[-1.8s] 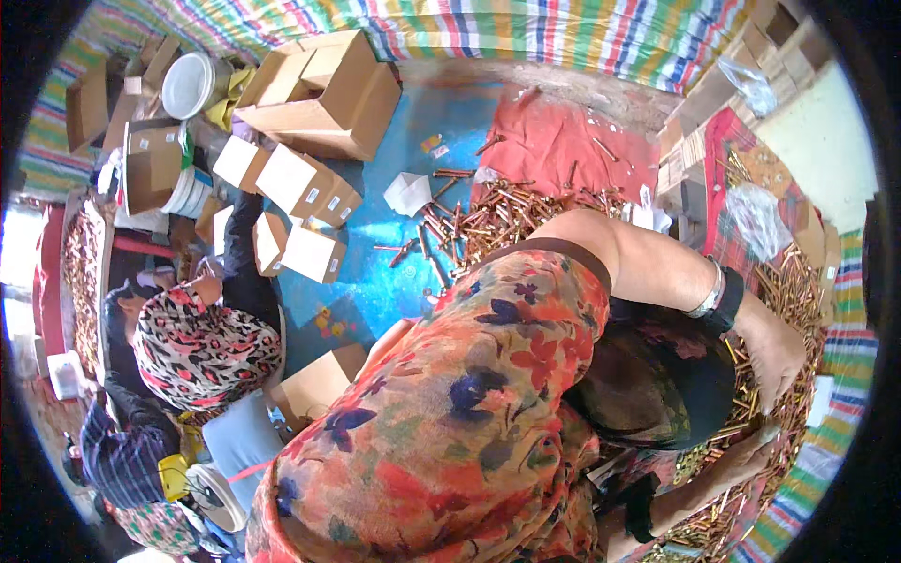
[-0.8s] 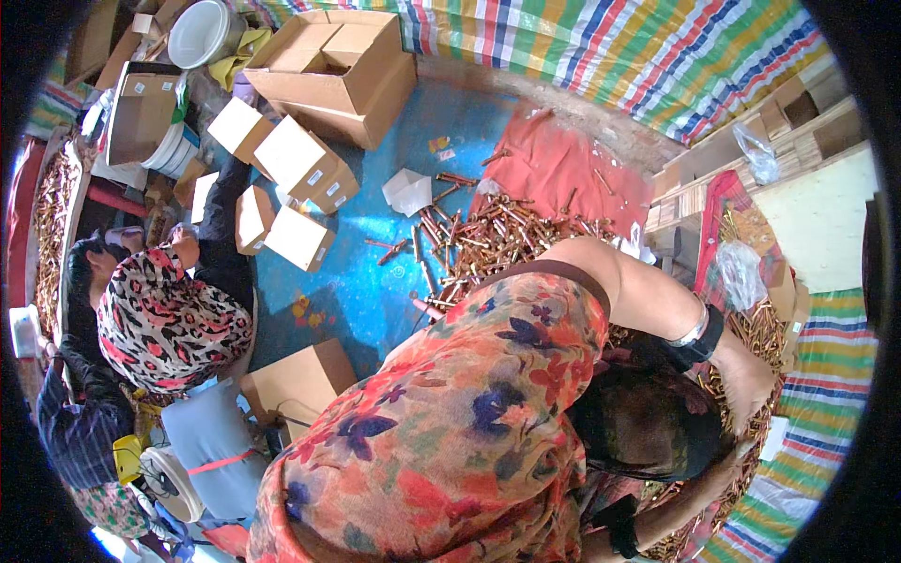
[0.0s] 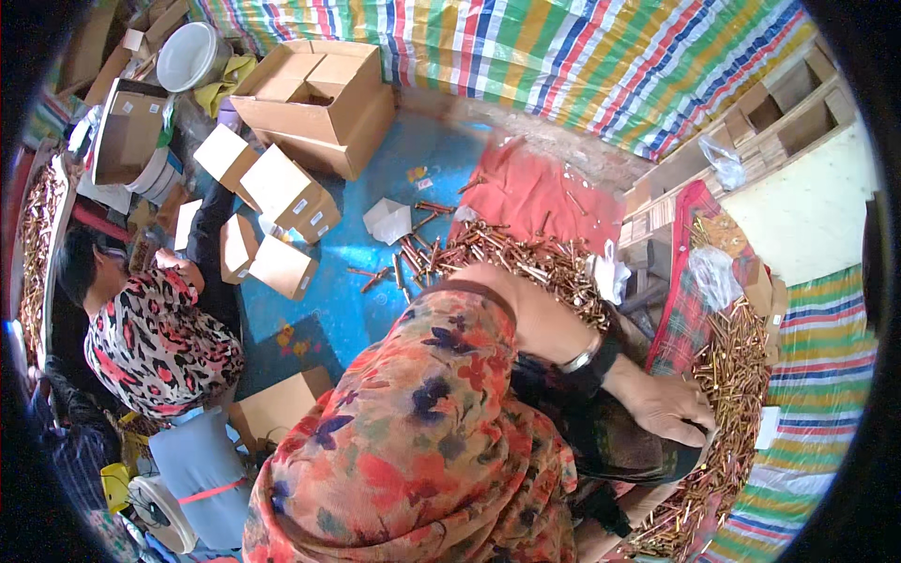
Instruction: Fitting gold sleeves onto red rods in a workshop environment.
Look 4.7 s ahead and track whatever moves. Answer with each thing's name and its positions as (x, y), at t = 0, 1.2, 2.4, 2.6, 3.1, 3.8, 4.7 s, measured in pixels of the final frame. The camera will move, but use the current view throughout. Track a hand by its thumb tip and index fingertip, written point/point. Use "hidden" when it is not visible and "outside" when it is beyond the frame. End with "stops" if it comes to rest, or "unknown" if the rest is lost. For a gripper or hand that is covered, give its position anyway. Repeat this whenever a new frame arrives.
gold bolt: hidden hidden hidden hidden hidden (681, 395) (668, 446)
left hand: (692, 447)/(708, 429) (703, 423)/(714, 406) (750, 396)/(823, 288) (723, 398)/(854, 201) (761, 338)/(768, 331) (683, 390)/(685, 385) (676, 441)/(672, 438)
right hand: (742, 404)/(735, 391) (716, 400)/(691, 376) (711, 421)/(694, 393) (710, 418)/(694, 396) (705, 415)/(684, 394) (641, 480)/(641, 483) (663, 467)/(662, 464)

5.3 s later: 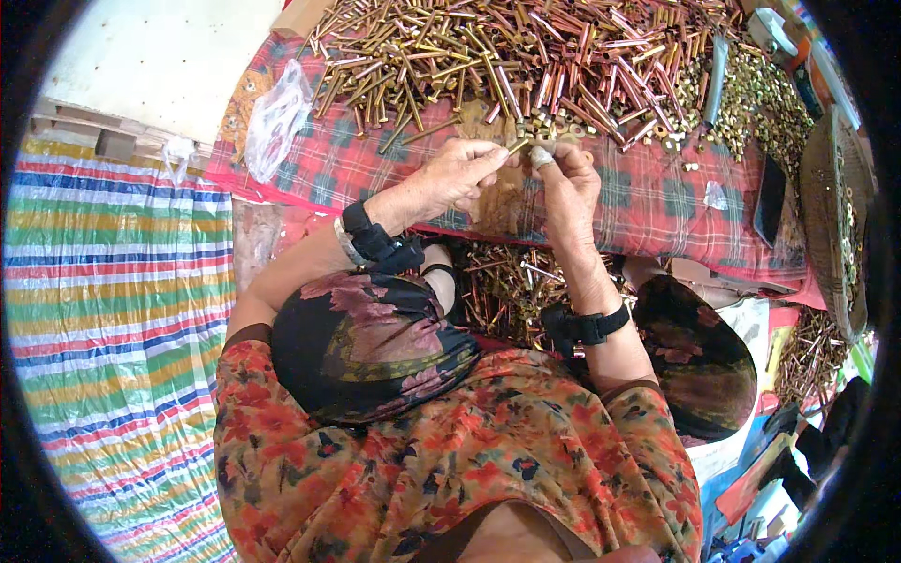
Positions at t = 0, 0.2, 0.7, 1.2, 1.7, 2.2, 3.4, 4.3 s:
gold bolt: (515, 148) (515, 155) (518, 160) (514, 157) (487, 129) (488, 147) (481, 173) (491, 160)
reddish metal sleeve: hidden hidden hidden hidden (588, 111) (522, 139) (496, 164) (499, 157)
left hand: (504, 156)/(513, 169) (501, 161)/(505, 174) (505, 162)/(500, 176) (498, 157)/(493, 167) (476, 133)/(472, 144) (471, 150)/(467, 156) (489, 143)/(499, 165) (486, 154)/(485, 173)
right hand: (538, 152)/(535, 149) (535, 160)/(531, 157) (541, 160)/(540, 154) (518, 159)/(519, 139) (598, 124)/(604, 112) (556, 158)/(541, 136) (497, 159)/(498, 163) (524, 151)/(521, 138)

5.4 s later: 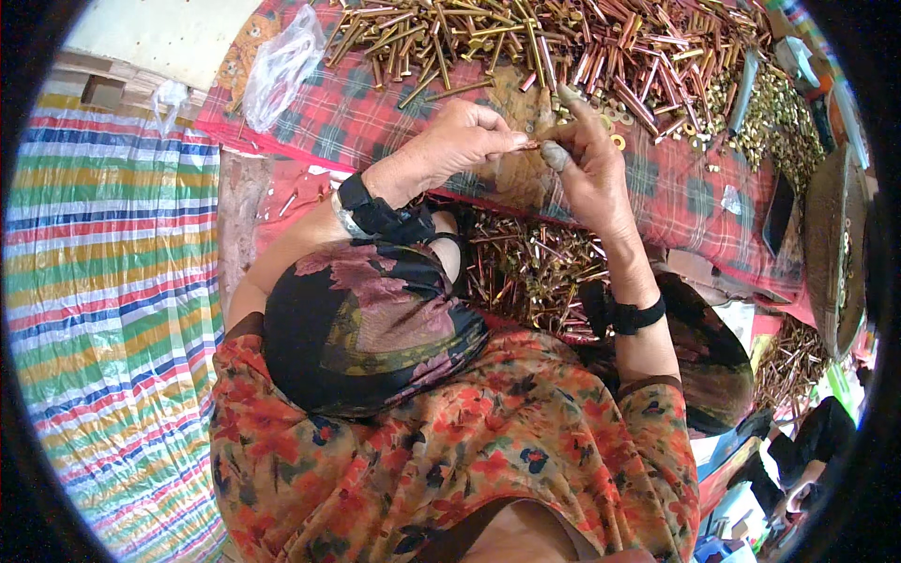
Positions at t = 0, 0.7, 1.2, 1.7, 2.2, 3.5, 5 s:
gold bolt: (459, 90) (459, 90) (485, 86) (531, 111) (549, 113) (514, 111) (506, 115)
left hand: (527, 141)/(514, 154) (471, 124)/(452, 119) (477, 105)/(468, 98) (513, 99)/(509, 100) (528, 124)/(522, 129) (513, 115)/(510, 134) (512, 121)/(502, 134)
right hand: (550, 144)/(558, 96) (629, 119)/(635, 115) (606, 125)/(615, 118) (576, 119)/(574, 120) (579, 121)/(577, 124) (563, 111)/(562, 110) (604, 139)/(588, 112)

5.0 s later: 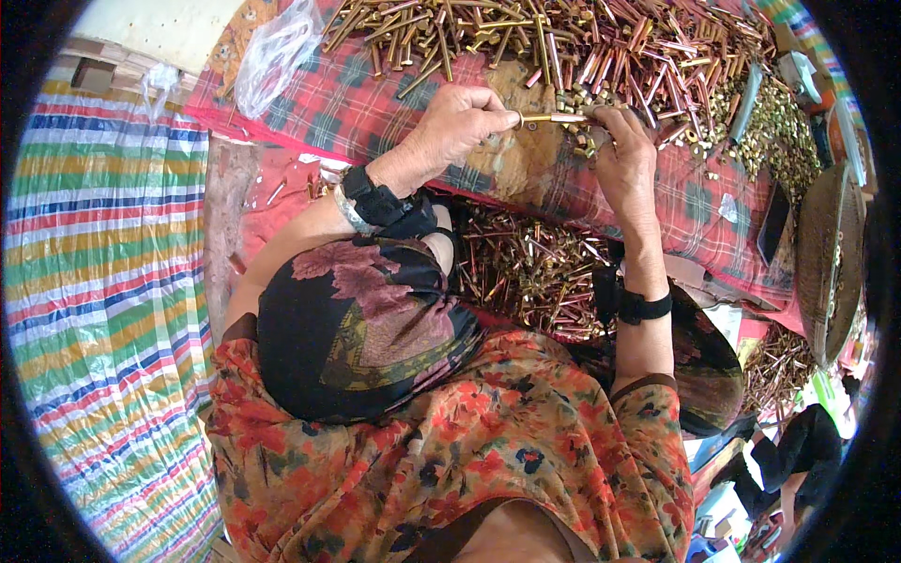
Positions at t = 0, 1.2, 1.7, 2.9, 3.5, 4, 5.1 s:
gold bolt: (535, 118) (517, 120) (692, 163) (588, 178) (590, 243) (589, 249) (580, 251)
reddish metal sleeve: (569, 118) (535, 122) (696, 171) (590, 189) (591, 252) (591, 257) (580, 259)
left hand: (517, 118)/(505, 131) (514, 116)/(516, 121) (694, 158)/(681, 157) (586, 177)/(577, 169) (585, 239)/(578, 228) (585, 244)/(582, 235) (575, 249)/(572, 239)
right hand: (608, 141)/(594, 113) (607, 116)/(612, 104) (727, 210)/(738, 205) (655, 305)/(664, 291) (641, 295)/(647, 280) (635, 294)/(642, 276) (618, 287)/(623, 270)

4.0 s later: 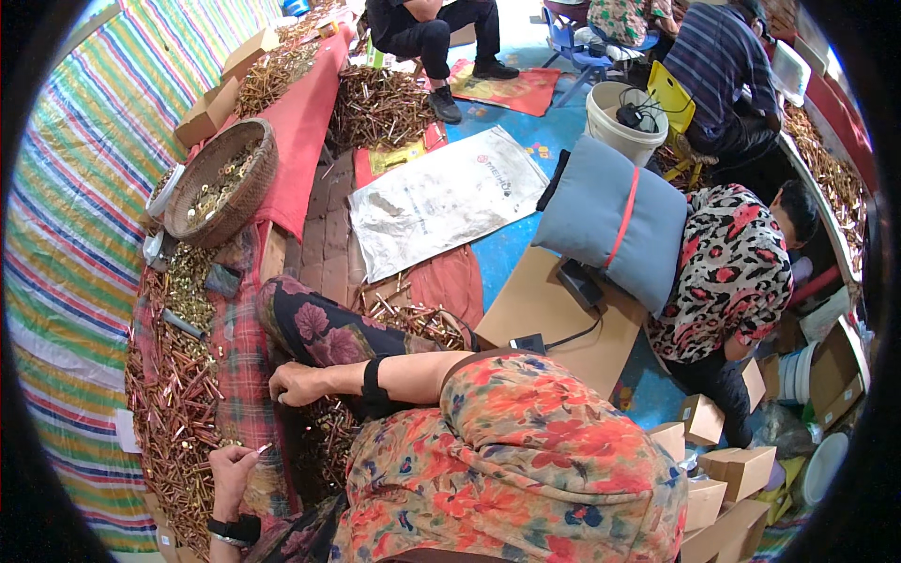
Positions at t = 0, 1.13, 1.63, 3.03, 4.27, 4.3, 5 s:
right hand: (284, 399)/(276, 396) (292, 407)/(285, 406) (294, 410)/(287, 409) stops

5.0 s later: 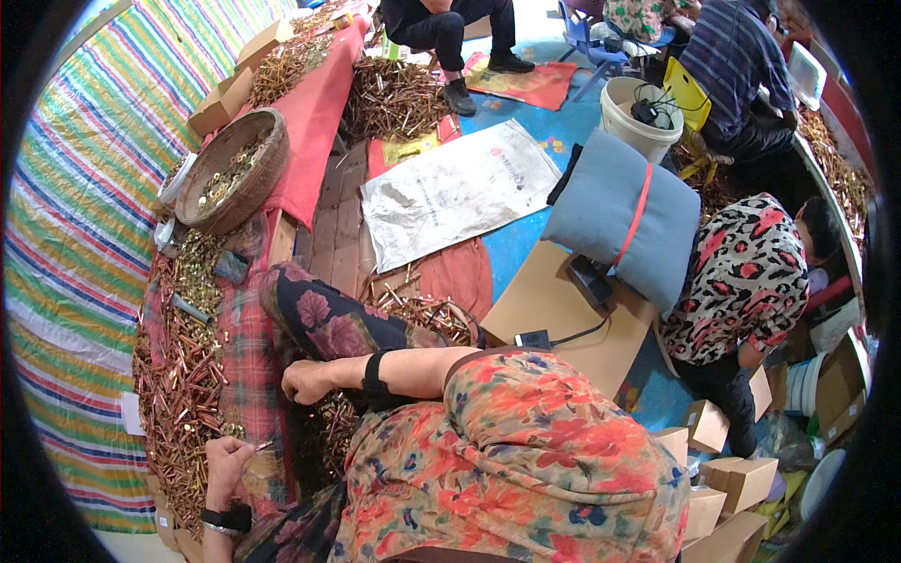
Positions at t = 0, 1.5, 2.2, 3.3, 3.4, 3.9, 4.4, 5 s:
right hand: (301, 398)/(294, 398) (277, 371)/(271, 372) (672, 353)/(632, 382) (794, 390)/(772, 418) (759, 379)/(728, 404) (791, 366)/(835, 365) unknown

